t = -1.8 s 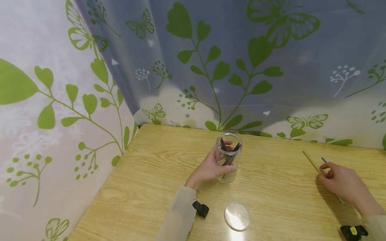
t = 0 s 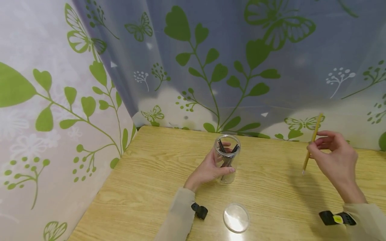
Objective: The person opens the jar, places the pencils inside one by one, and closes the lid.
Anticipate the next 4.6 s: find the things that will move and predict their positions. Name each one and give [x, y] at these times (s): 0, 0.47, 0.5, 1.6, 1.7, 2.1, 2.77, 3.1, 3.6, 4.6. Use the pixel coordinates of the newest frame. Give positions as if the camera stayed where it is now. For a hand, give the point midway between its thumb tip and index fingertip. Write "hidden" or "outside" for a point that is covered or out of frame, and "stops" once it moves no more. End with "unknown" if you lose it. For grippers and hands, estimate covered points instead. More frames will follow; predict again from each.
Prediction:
yellow pencil: [312, 144] [309, 136] [308, 135] [287, 121] [285, 121] [277, 115] [254, 111] [248, 112] [240, 117] [233, 129]
right hand: [307, 139] [304, 132] [304, 131] [285, 120] [283, 119] [275, 113] [254, 109] [247, 111] [240, 115] [230, 119]

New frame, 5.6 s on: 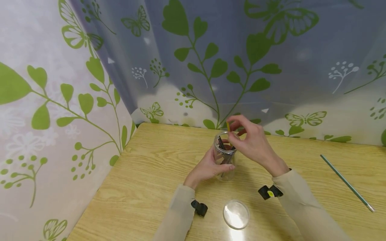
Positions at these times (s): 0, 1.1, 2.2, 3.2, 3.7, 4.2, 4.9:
yellow pencil: [230, 141] [226, 148] stops
right hand: [227, 128] [223, 137] [237, 139] [269, 149] [287, 155] [303, 160] [330, 162]

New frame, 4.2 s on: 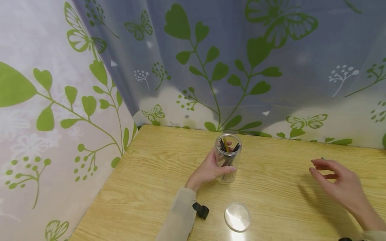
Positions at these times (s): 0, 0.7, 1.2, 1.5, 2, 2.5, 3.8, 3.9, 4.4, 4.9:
teal pencil: [349, 186] [349, 186] [349, 186] [347, 185] [346, 188] [344, 183] [332, 159] [330, 159] [324, 154] [317, 147]
right hand: [304, 163] [331, 164] [333, 168] [332, 171] [332, 174] [332, 168] [329, 148] [328, 148] [323, 144] [318, 136]

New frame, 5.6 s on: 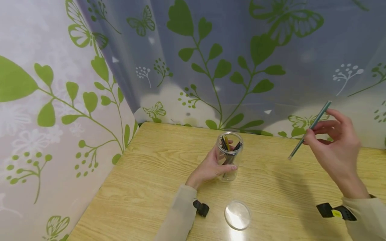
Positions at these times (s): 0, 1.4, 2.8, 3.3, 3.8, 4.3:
teal pencil: [310, 131] [286, 107] [244, 121] [238, 130] [233, 139] [230, 145]
right hand: [310, 122] [292, 98] [246, 110] [237, 118] [230, 127] [228, 133]

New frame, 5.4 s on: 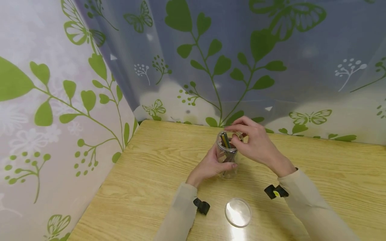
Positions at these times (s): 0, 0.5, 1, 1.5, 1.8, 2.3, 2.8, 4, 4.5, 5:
clear round jar lid: [238, 212] [238, 212] [238, 212] [238, 212] [238, 212] [238, 212] [238, 212] [239, 213] [240, 212] [245, 207]
right hand: [228, 133] [232, 134] [238, 139] [246, 148] [250, 160] [248, 189] [244, 202] [238, 212] [239, 211] [244, 206]

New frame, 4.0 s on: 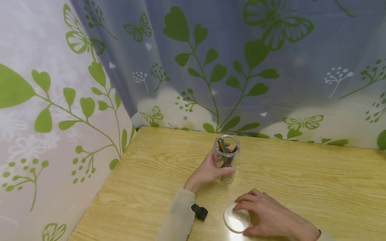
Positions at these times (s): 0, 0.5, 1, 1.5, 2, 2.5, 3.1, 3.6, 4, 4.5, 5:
clear round jar lid: [237, 218] [238, 216] [242, 211] [250, 202] [258, 189] [262, 175] [264, 162] [259, 155] [252, 150] [241, 143] [230, 141]
right hand: [236, 217] [237, 215] [241, 210] [248, 201] [256, 189] [260, 177] [261, 164] [256, 157] [250, 153] [241, 148] [233, 145]

